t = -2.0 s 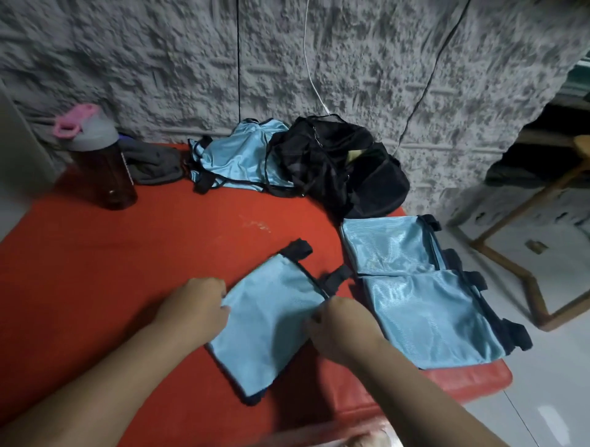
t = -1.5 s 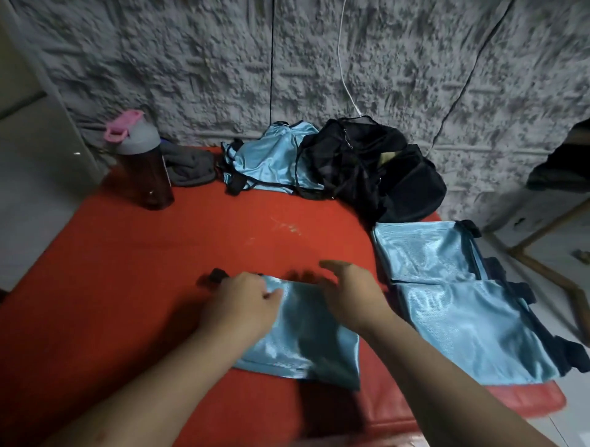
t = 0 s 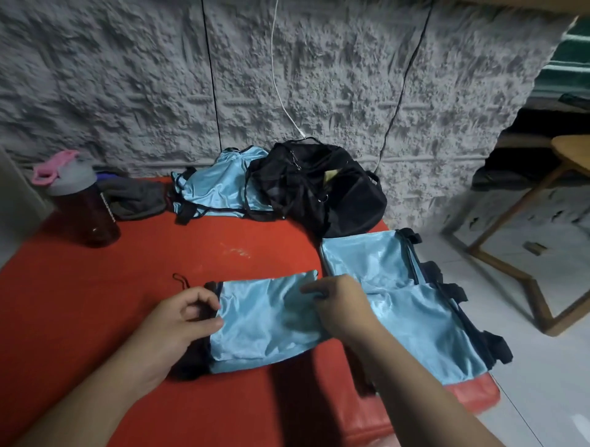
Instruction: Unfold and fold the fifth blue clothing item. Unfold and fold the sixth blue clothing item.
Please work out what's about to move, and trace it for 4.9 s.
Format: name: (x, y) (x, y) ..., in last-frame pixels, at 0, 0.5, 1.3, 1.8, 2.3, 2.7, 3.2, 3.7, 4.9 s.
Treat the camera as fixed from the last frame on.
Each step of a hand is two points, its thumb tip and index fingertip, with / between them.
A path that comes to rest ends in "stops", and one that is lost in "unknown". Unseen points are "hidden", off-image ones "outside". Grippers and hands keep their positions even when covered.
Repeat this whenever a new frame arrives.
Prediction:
light blue vest with black trim: (263, 321) (370, 255) (376, 257) stops
light blue vest with black trim: (218, 183) (218, 183) (218, 183) (218, 183) (218, 183) (220, 185) (226, 228) (209, 288) (210, 354)
left hand: (231, 327)/(223, 312) (343, 260)/(344, 233) (366, 255)/(365, 236) (334, 239)/(329, 221) (241, 240)/(230, 219) (244, 241)/(216, 227) (210, 317)/(216, 300) (223, 394)/(227, 383) (131, 324)/(149, 283)
right hand: (323, 303)/(300, 290) (426, 257)/(390, 235) (384, 250)/(384, 241) (351, 239)/(355, 224) (246, 260)/(247, 244) (239, 263)/(242, 248) (231, 285)/(231, 266) (217, 365)/(230, 368) (255, 310)/(259, 294)

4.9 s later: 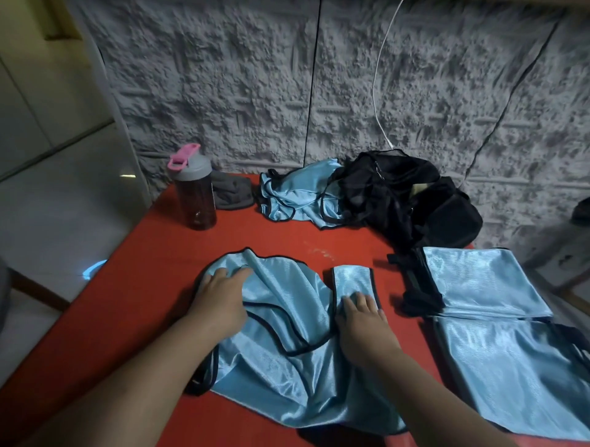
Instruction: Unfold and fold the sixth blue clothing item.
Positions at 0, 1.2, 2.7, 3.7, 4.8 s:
light blue vest with black trim: (295, 346) (309, 346) hidden (293, 336) (293, 316)
left hand: (232, 303)/(248, 268) (249, 254)/(257, 256) unknown
right hand: (341, 312)/(342, 297) (359, 272)/(372, 282) unknown

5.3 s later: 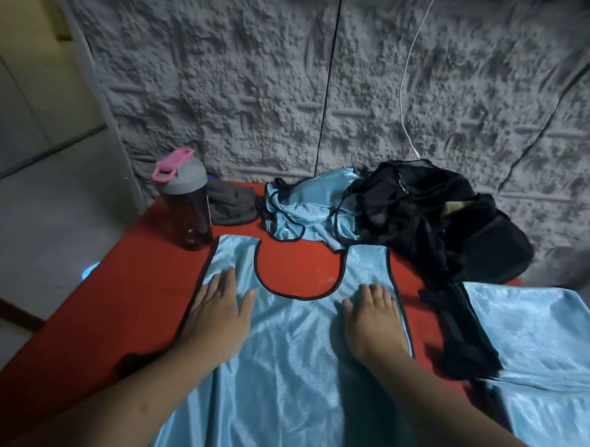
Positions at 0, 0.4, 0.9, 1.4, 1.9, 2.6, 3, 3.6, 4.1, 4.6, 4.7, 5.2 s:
light blue vest with black trim: (293, 369) (286, 376) (286, 385) (286, 400) (286, 432) (289, 422) (291, 390) (287, 392) (287, 393) (285, 401) (286, 401) (288, 396)
left hand: (249, 289)/(230, 265) (240, 298)/(239, 271) (247, 306)/(237, 269) (225, 308)/(218, 277) outside/(147, 431) (150, 392)/(152, 402) (174, 327)/(178, 326) outside outside outside outside outside
right hand: (347, 298)/(366, 284) (344, 300)/(367, 279) (340, 299)/(363, 276) (364, 308)/(367, 295) outside (420, 418)/(426, 435) (403, 347)/(402, 345) outside outside outside outside outside

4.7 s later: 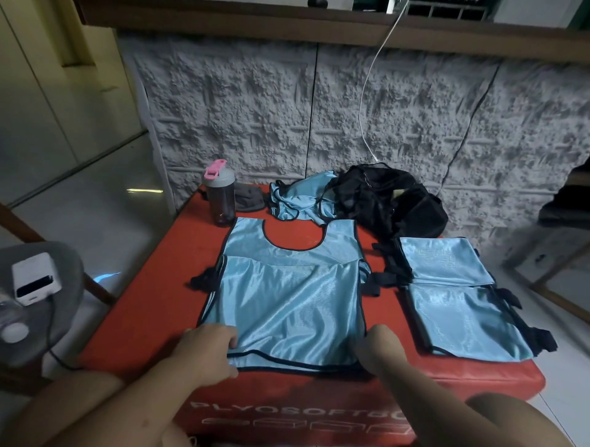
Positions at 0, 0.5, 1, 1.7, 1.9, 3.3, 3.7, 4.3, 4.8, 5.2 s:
light blue vest with black trim: (290, 296) (292, 292) (291, 295) (291, 294) (291, 294) (294, 279) (292, 277) (294, 288) (299, 297) (300, 316)
left hand: (235, 365)/(233, 347) (237, 342)/(212, 353) (190, 332)/(200, 331) (221, 330)/(223, 333) (244, 379)/(240, 353) (205, 326)/(216, 319) (197, 314)/(208, 303) (161, 300)/(185, 285) (172, 291)/(168, 296) (160, 289)/(170, 287)
right hand: (352, 340)/(367, 347) (362, 335)/(365, 329) (367, 329)/(375, 329) (382, 343)/(372, 341) (382, 341)/(374, 338) (390, 332)/(387, 323) (405, 317)/(394, 308) (428, 315)/(416, 304) (426, 299)/(446, 310) (438, 322)/(434, 319)

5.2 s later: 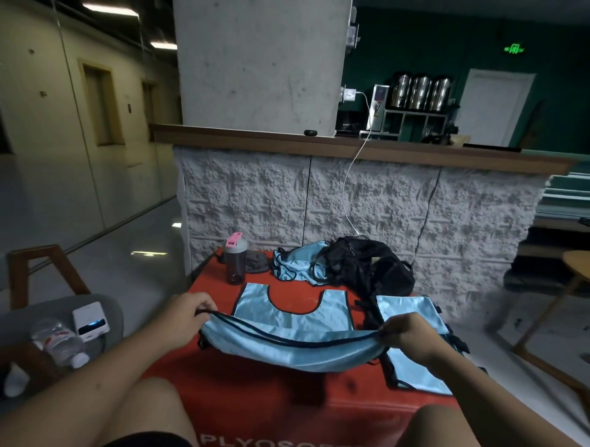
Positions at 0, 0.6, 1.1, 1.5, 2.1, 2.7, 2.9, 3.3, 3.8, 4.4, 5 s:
left hand: (204, 319)/(213, 316) (222, 294)/(225, 290) (239, 290)/(245, 286) (243, 288)/(244, 286) (255, 292)/(251, 289) (268, 306)/(254, 295) (269, 298)/(256, 291) (267, 300)/(258, 290) (280, 324)/(273, 309) (256, 326)/(244, 314) (258, 326)/(239, 312)
right hand: (384, 345)/(380, 342) (374, 317)/(380, 315) (350, 297)/(353, 302) (343, 298)/(346, 302) (327, 292)/(336, 290) (327, 307)/(338, 302) (325, 299)/(332, 300) (320, 301)/(331, 294) (292, 333)/(302, 327) (328, 342)/(342, 328) (328, 342)/(344, 326)

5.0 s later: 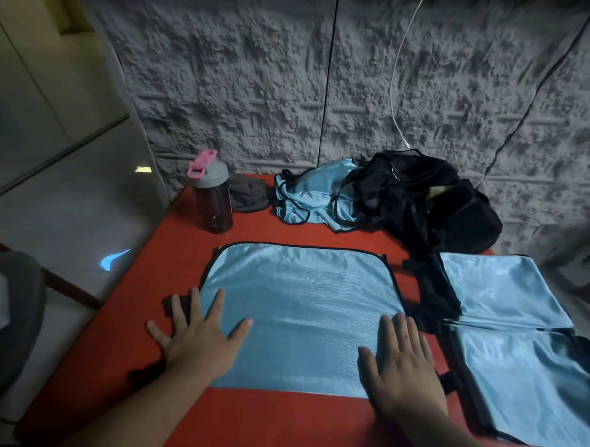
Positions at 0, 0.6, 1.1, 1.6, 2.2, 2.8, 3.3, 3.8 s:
light blue vest with black trim: (300, 315) (300, 315) (300, 315) (300, 315) (300, 315) (292, 318) (278, 326) (277, 323)
left hand: (248, 316)/(219, 286) (227, 305)/(200, 281) (215, 309)/(193, 280) (270, 326)/(256, 293) (249, 331)/(237, 297) (181, 354)/(182, 343) (184, 337)/(188, 331) (206, 334)/(194, 320)
right hand: (366, 345)/(390, 312) (367, 346)/(391, 313) (366, 345)/(390, 312) (367, 346)/(390, 313) (366, 346)/(389, 314) (274, 292)/(277, 288) (207, 266)/(217, 250) (214, 256)/(213, 259)

